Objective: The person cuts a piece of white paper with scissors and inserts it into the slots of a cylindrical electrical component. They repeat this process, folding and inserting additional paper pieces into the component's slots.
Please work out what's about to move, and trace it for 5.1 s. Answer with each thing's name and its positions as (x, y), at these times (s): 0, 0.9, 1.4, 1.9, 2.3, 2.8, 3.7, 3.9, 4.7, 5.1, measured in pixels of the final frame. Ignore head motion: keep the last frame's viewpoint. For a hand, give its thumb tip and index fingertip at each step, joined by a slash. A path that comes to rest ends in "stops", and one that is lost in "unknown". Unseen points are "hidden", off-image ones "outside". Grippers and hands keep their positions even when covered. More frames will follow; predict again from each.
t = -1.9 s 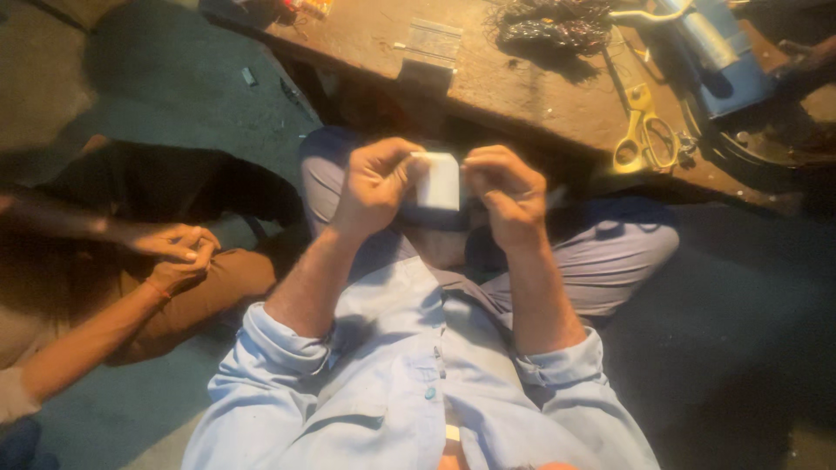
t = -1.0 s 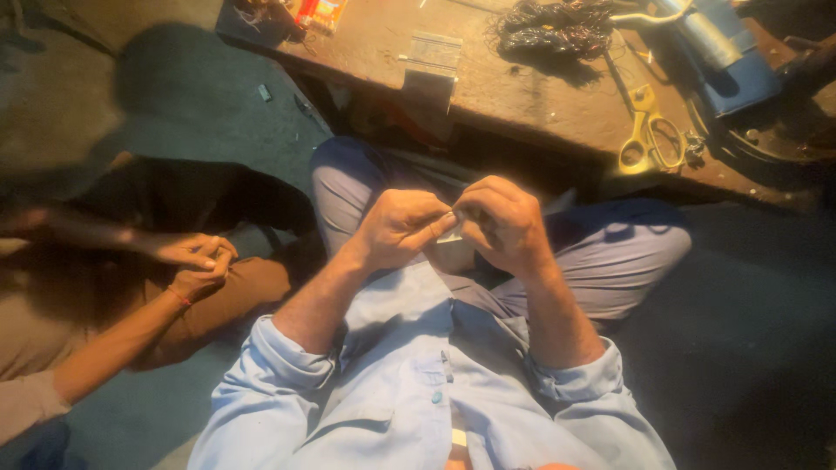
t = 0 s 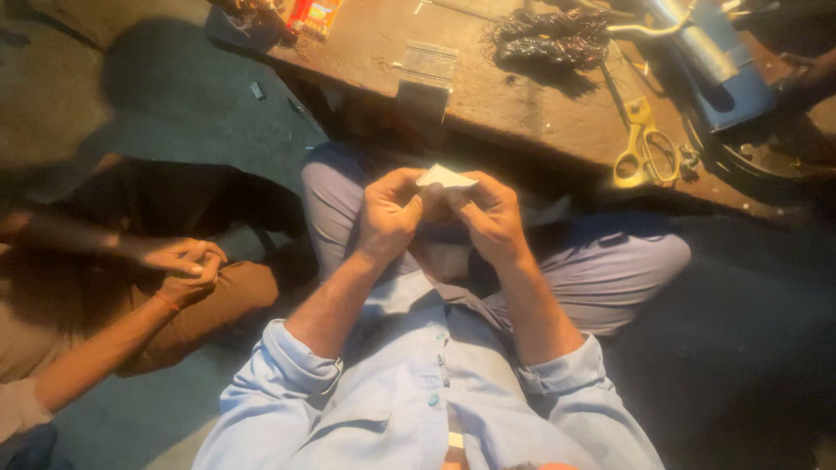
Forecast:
white paper piece: (444, 178) (459, 130) (468, 81) (469, 48) (462, 53) (465, 58) (467, 55) (461, 52) (459, 51) hidden
metal motor stator core: (425, 80) (425, 80) (425, 80) (427, 63) (426, 61) (427, 62) (428, 57) (431, 54) stops
left hand: (431, 188)/(435, 178) (436, 133)/(451, 123) (425, 92)/(428, 91) (428, 45)/(416, 22) (429, 45)/(419, 25) (429, 52)/(422, 37) (431, 54)/(426, 36) (433, 56)/(427, 35) (422, 60)/(417, 37) (409, 47)/(409, 41)
right hand: (454, 197)/(447, 181) (460, 139)/(466, 96) (474, 96)/(484, 70) (473, 65)/(481, 42) (472, 71)/(467, 53) (484, 72)/(474, 57) (478, 68)/(480, 43) (473, 63)/(471, 48) (468, 60)/(469, 43) (458, 74)/(458, 50)

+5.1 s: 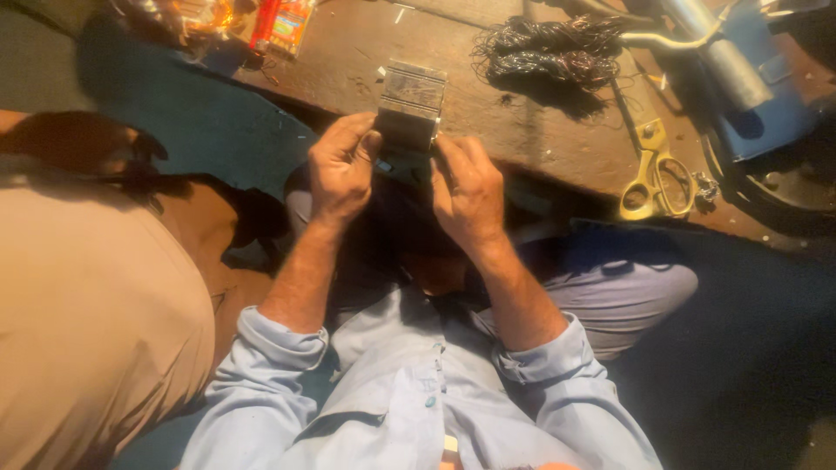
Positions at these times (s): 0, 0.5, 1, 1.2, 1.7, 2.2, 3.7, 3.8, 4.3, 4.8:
metal motor stator core: (410, 106) (425, 102) (427, 99) (435, 101) (411, 87) (414, 86) (409, 111) stops
left hand: (379, 135)/(380, 120) (402, 149)/(398, 132) (392, 153)/(372, 120) (409, 171)/(370, 128) (362, 120)/(359, 101) (423, 145)/(388, 84) (361, 279)/(378, 207) (373, 313)/(417, 243) outside/(464, 427) (439, 345)/(432, 311)
right hand: (435, 162)/(434, 136) (462, 130)/(454, 140) (453, 127)/(448, 130) (452, 126)/(447, 130) (412, 174)/(418, 143) (438, 193)/(439, 168) (656, 424)/(662, 307) (501, 398)/(516, 322) (499, 364)/(437, 315) (485, 357)/(493, 313)

